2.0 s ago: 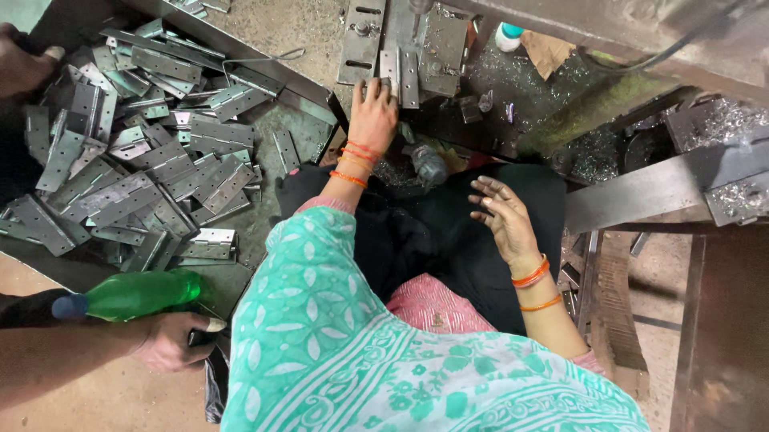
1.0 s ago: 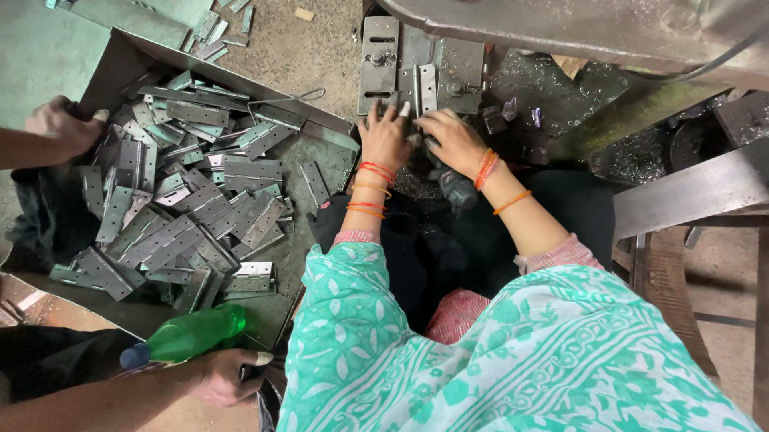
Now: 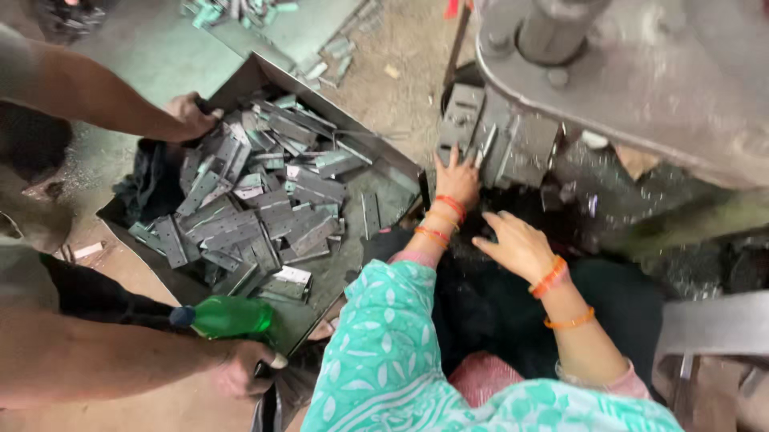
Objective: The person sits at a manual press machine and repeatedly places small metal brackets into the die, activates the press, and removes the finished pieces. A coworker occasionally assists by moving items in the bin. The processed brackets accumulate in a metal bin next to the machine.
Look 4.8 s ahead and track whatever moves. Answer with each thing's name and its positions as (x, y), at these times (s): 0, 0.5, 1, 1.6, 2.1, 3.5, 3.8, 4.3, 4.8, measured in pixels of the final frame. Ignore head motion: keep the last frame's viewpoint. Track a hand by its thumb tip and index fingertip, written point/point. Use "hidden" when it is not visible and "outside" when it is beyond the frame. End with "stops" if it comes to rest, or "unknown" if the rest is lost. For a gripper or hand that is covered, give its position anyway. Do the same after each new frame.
steel hinge with holes: (485, 149) (488, 149) (491, 148) (494, 150) (497, 145) (503, 130) (500, 129) (499, 135) (503, 128)
bent metal press lever with dark grip: (507, 241) (507, 241) (507, 241) (497, 239) (498, 239) (497, 253) (489, 234) (490, 252) (492, 255)
left hand: (478, 182)/(478, 163) (474, 178)/(476, 159) (482, 181)/(480, 157) (477, 180)/(481, 163) (483, 177)/(482, 160) (493, 161)/(491, 145) (492, 165)/(491, 142) (496, 165)/(490, 148) (496, 166)/(490, 149)

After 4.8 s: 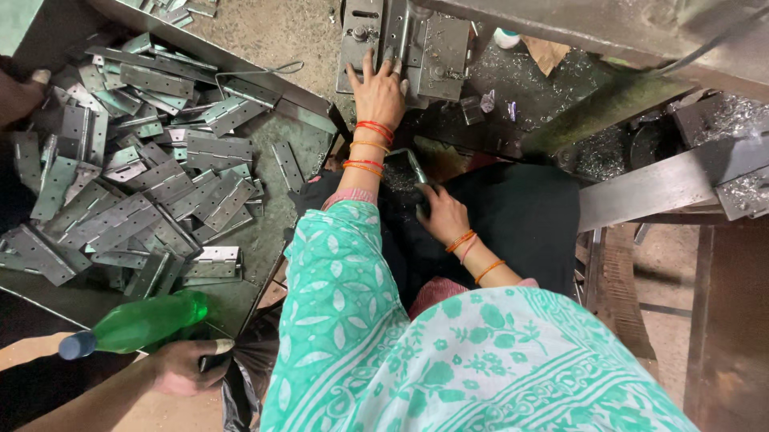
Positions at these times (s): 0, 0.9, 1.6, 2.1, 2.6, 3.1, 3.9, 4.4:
steel hinge with holes: (405, 34) (401, 41) (397, 36) (395, 34) (395, 50) (400, 45) (386, 30) hidden
bent metal press lever with dark grip: (419, 178) (416, 177) (412, 175) (411, 161) (410, 167) (416, 173) (415, 169) (402, 144)
left hand: (405, 81)/(396, 62) (408, 84)/(392, 65) (397, 83)/(390, 59) (400, 65)/(392, 47) (391, 86)/(393, 66) (400, 91)/(391, 72) (393, 64)/(378, 31) (291, 166)/(270, 148)
right hand: (415, 208)/(415, 179) (415, 212)/(416, 184) (410, 207)/(413, 181) (410, 195)/(413, 167) (408, 202)/(412, 180) (416, 213)/(415, 178) (413, 207)/(416, 174) (402, 174)/(406, 150)

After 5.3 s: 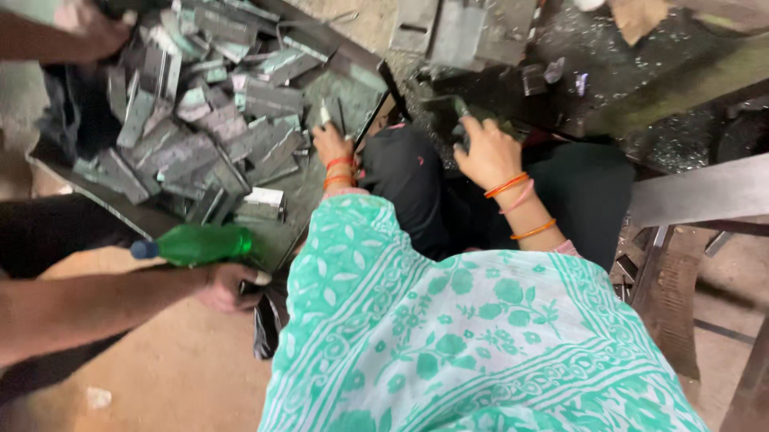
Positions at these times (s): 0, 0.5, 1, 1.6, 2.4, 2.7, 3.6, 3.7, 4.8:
steel hinge with holes: (333, 116) (324, 126) (327, 79) (458, 26) (465, 10) outside outside outside outside
bent metal press lever with dark grip: (461, 118) (464, 115) (461, 109) (467, 124) (472, 153) (472, 126) (472, 156) (471, 153) (466, 124)
left hand: (348, 135)/(330, 121) (325, 133)/(292, 113) (320, 85)/(296, 60) (458, 75)/(446, 47) (463, 59)/(459, 32) (466, 41)/(463, 15) (472, 26)/(473, 11) (471, 31)/(472, 4) (468, 42)/(459, 30)
right hand: (456, 149)/(464, 122) (462, 145)/(468, 118) (458, 137)/(464, 108) (458, 151)/(467, 118) (465, 189)/(469, 160) (471, 162)/(479, 135) (465, 185)/(469, 158) (461, 190)/(464, 165) (463, 155)/(472, 131)

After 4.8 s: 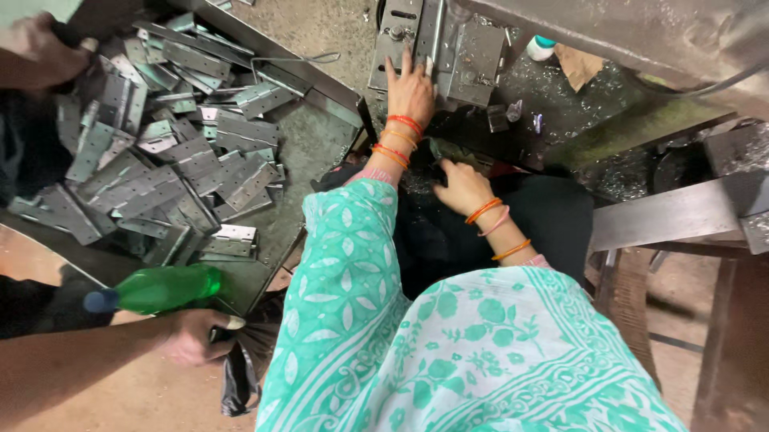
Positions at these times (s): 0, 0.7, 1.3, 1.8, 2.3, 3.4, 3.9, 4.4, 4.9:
steel hinge with holes: (437, 36) (424, 81) (444, 90) (433, 73) (434, 64) (433, 56) (439, 48) hidden hidden
bent metal press lever with dark grip: (436, 158) (440, 155) (452, 182) (437, 158) (437, 165) (434, 185) (437, 188) (442, 150) (444, 151)
left hand: (434, 85)/(425, 74) (419, 102)/(423, 80) (415, 86)/(407, 56) (425, 113)/(426, 76) (429, 99)/(423, 75) (428, 90)/(423, 70) (436, 67)/(428, 38) (361, 98)/(349, 96) (264, 182)/(236, 155)
right hand: (435, 187)/(442, 165) (436, 170)/(445, 145) (468, 118)/(470, 97) (437, 192)/(439, 163) (438, 205)/(439, 178) (428, 216)/(430, 193) (430, 215)/(432, 194) (444, 175)/(448, 152) (444, 174)/(448, 155)

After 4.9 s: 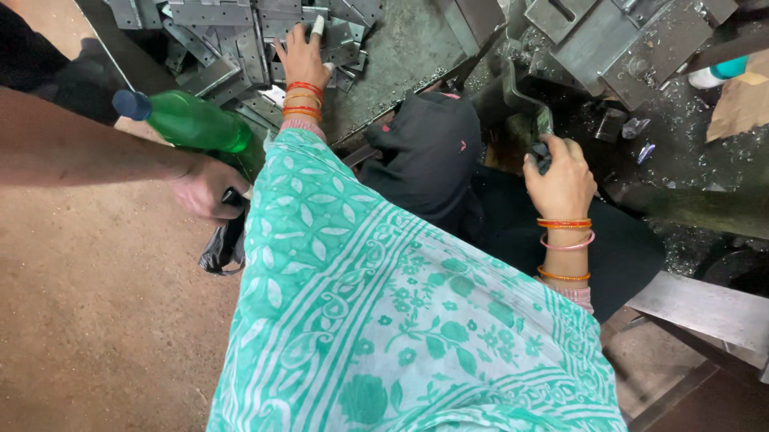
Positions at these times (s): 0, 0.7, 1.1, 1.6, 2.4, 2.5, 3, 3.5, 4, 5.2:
steel hinge with holes: (329, 48) (370, 69) (572, 34) (586, 39) (603, 28) (602, 30) (610, 23) (627, 6) outside outside
bent metal press lever with dark grip: (542, 132) (531, 130) (525, 129) (523, 134) (529, 142) (529, 139) (516, 160) (516, 162) (525, 155) (529, 149)
left hand: (333, 61)/(319, 13) (366, 61)/(361, 29) (502, 75)/(524, 36) (529, 53)/(547, 29) (556, 76)/(569, 38) (555, 77)/(568, 41) (564, 66)/(574, 35) (576, 45)/(582, 25) (599, 30)/(612, 7) (603, 30)/outside
right hand: (528, 157)/(544, 139) (507, 156)/(522, 139) (495, 154)/(512, 140) (488, 167)/(510, 142) (504, 171)/(523, 149) (505, 169)/(525, 148) (490, 187)/(510, 160) (483, 186)/(499, 164) (498, 180)/(515, 158) (500, 180)/(521, 152)

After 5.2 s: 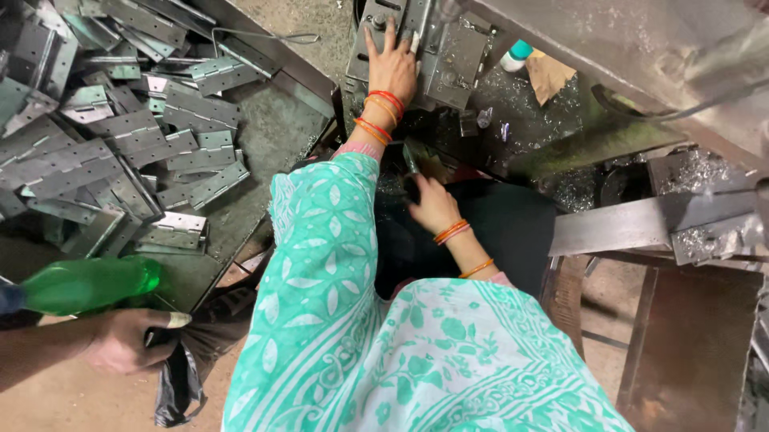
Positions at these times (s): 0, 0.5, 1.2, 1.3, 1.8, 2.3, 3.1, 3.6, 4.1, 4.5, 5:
steel hinge with holes: (424, 26) (402, 77) (441, 92) (449, 78) (403, 76) (407, 67) (415, 45) (414, 50) (419, 38) hidden hidden
bent metal press lever with dark grip: (411, 168) (406, 160) (423, 188) (423, 188) (401, 138) (405, 181) (406, 164) (404, 183) (407, 185) (414, 162) (411, 147)
left hand: (419, 61)/(415, 34) (388, 115)/(385, 102) (403, 74)/(402, 58) (397, 70)/(398, 45) (396, 120)/(394, 90) (394, 102)/(398, 70) (401, 76)/(401, 59) (406, 87)/(400, 70) (417, 69)/(406, 60) (388, 84)/(382, 64) (239, 182)/(229, 160)
right hand: (404, 202)/(409, 173) (400, 189)/(408, 166) (450, 108)/(462, 98) (459, 101)/(472, 93) (390, 170)/(400, 131) (393, 216)/(394, 187) (403, 203)/(410, 173) (396, 215)/(401, 191) (395, 212)/(398, 188) (411, 190)/(416, 163) (421, 165)/(422, 147)

